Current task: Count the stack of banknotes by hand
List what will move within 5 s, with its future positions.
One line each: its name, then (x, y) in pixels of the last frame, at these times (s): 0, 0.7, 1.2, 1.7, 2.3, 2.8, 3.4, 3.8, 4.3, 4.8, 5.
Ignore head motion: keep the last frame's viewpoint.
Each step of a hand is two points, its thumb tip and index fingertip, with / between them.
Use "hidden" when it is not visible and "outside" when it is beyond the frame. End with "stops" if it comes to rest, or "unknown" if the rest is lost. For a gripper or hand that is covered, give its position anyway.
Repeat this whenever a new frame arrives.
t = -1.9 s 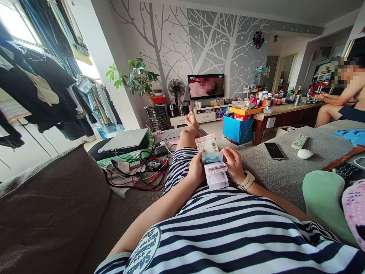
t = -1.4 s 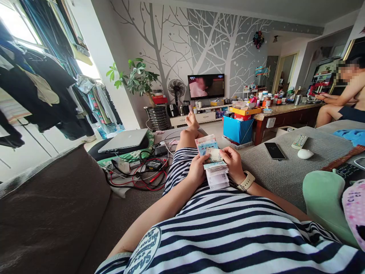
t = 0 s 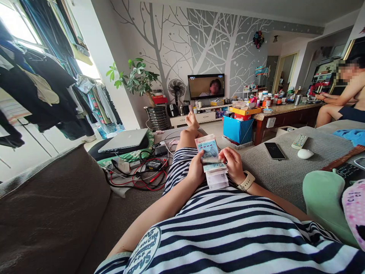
stack of banknotes: (212, 161) (212, 161) (212, 162) (213, 162) (214, 159) (217, 158) (218, 157) stops
left hand: (206, 150)/(210, 149) (209, 152)/(210, 152) (206, 150)/(209, 152) (206, 150)/(209, 151) (211, 149)/(211, 149) (213, 148)/(213, 149) (211, 146)/(213, 147) (211, 147)/(214, 147) (216, 146)/(217, 144) (217, 146)/(217, 145) (213, 143)/(216, 143)
right hand: (223, 149)/(221, 159) (220, 150)/(223, 158) (220, 151)/(221, 158) (220, 151)/(221, 157) (221, 149)/(225, 153) (224, 146)/(228, 154) (226, 146)/(227, 153) (226, 145)/(228, 152) (227, 144)/(229, 152) stops

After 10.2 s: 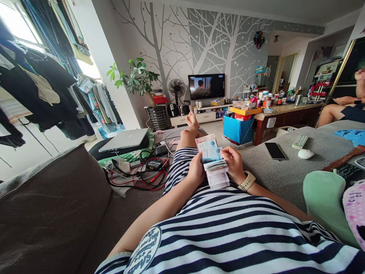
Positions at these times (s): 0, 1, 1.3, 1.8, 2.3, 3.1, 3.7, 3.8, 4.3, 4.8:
stack of banknotes: (213, 162) (210, 166) (209, 167) (208, 168) (208, 168) (207, 170) (207, 171) (207, 172) (206, 172) (204, 173)
left hand: (207, 151)/(207, 153) (208, 157)/(204, 160) (202, 156)/(204, 157) (201, 156)/(202, 160) (202, 157)/(205, 157) (202, 159)/(203, 160) (200, 161)/(201, 162) stops
right hand: (221, 150)/(222, 157) (218, 153)/(221, 160) (217, 155)/(219, 161) (216, 156)/(218, 163) (217, 156)/(217, 163) (214, 158)/(218, 165) (214, 160)/(216, 166) (214, 160)/(215, 166) (213, 160)/(215, 168) (215, 160)/(214, 170)

